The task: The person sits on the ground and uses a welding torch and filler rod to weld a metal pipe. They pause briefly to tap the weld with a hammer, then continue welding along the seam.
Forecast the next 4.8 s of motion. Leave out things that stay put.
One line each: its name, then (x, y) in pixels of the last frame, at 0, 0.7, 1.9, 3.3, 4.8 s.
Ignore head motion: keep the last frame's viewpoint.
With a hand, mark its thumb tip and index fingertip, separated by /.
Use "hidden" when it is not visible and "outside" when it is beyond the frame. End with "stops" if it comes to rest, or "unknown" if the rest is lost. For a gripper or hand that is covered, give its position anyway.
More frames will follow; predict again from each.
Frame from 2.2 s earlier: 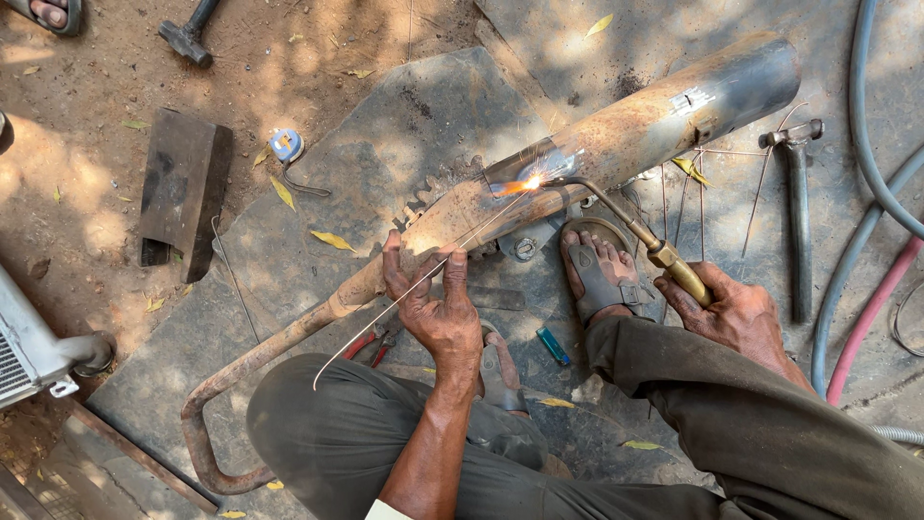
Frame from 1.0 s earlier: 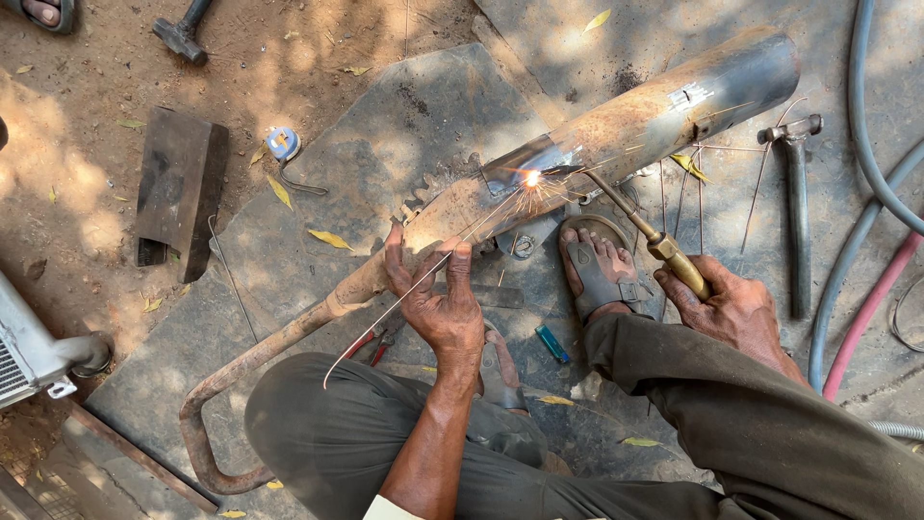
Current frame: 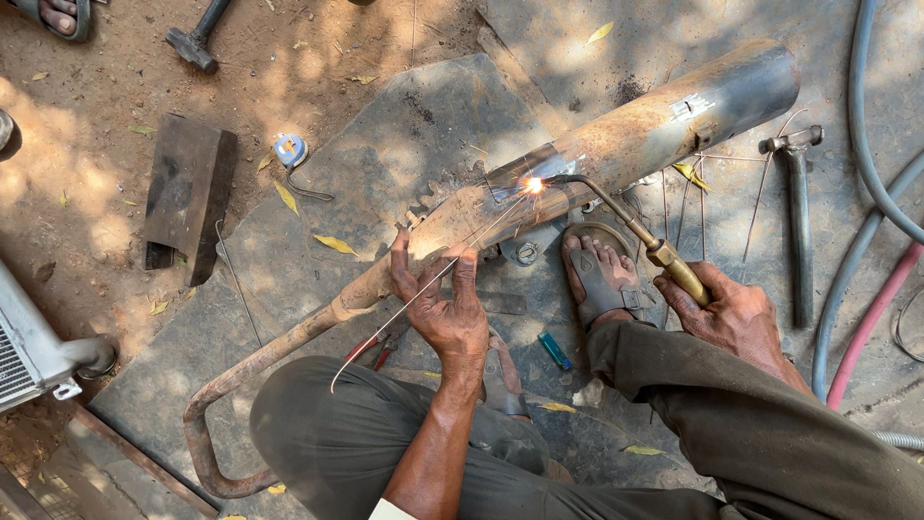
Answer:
thin filler rod with bent end: (424, 287) (428, 286) (415, 269) stops
left hand: (475, 262)/(469, 255) (475, 260)/(460, 249) (436, 268)/(420, 264) stops

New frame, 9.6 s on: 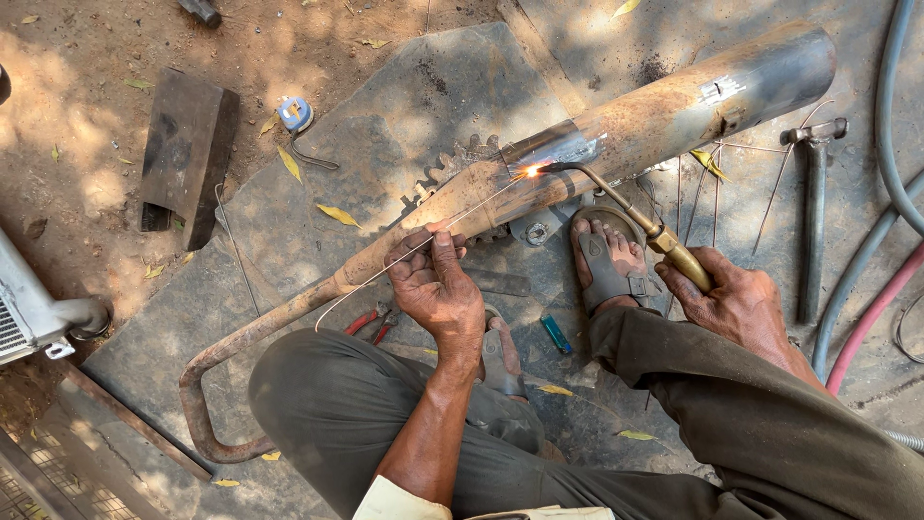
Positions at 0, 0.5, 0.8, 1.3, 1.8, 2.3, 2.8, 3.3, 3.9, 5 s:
brass gas welding torch: (661, 240) (659, 239) (659, 239) (657, 237) (656, 235) (681, 235) (665, 242) (664, 242) (660, 237) (656, 237)
right hand: (662, 277)/(675, 262) (662, 277)/(675, 264) (660, 276)/(676, 266) (659, 276)/(673, 259) (661, 273)/(672, 259) (676, 275)/(706, 282) (666, 282)/(690, 282) (664, 277)/(677, 254) stops

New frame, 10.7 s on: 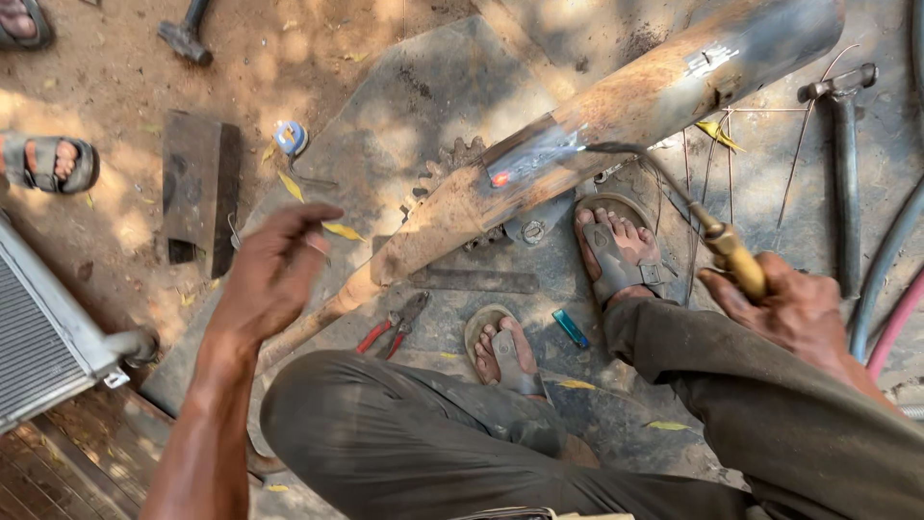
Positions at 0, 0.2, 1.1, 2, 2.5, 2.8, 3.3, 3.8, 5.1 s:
brass gas welding torch: (720, 240) (689, 236) (692, 236) (691, 235) (691, 234) (690, 233) (689, 233) (728, 206) (759, 196)
thin filler rod with bent end: hidden hidden (428, 238) (427, 238) (429, 237) (427, 237) (410, 247) (654, 278) (626, 268)
left hand: (341, 239)/(346, 216) (320, 254)/(329, 232) (451, 234)/(437, 229) (451, 234)/(435, 229) (452, 234)/(438, 229) (450, 234)/(437, 230) (437, 238)/(422, 233) (607, 275)/(605, 229) (618, 238)/(609, 236)
right hand: (704, 265)/(693, 241) (688, 273)/(709, 265) (694, 272)/(703, 242) (693, 274)/(705, 242) (693, 273)/(705, 243) (693, 273)/(704, 241) (695, 273)/(703, 239) (720, 242)/(742, 219) (744, 236)/(761, 223)

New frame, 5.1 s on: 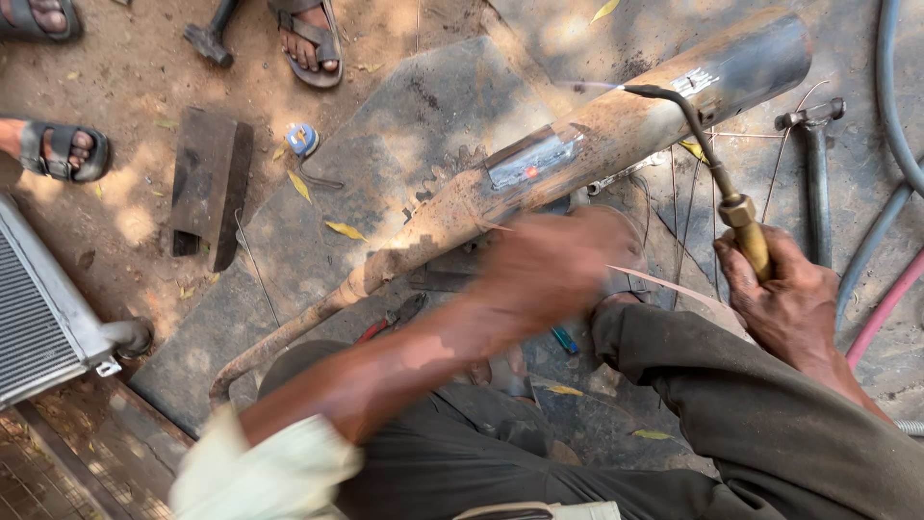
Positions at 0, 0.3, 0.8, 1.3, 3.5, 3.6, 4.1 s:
brass gas welding torch: (736, 211) (795, 211) (829, 219) (840, 223) hidden outside (781, 274)
thin filler rod with bent end: (614, 267) (491, 273) (356, 279) (307, 240) (399, 189) (353, 170) (374, 190)
rusty exhaust pipe with muffler: (484, 198) (484, 198) (503, 207) (508, 200) (504, 172) (517, 167) (518, 172)
left hand: (607, 239)/(599, 238) (378, 325)/(379, 247) (358, 307)/(351, 288) (370, 241)/(345, 219) (416, 168)/(415, 164) (390, 164)/(399, 159) (397, 185)/(404, 154)
right hand: (723, 248)/(738, 236) (765, 251)/(782, 242) (795, 257)/(807, 248) (798, 255)/(814, 246) unknown

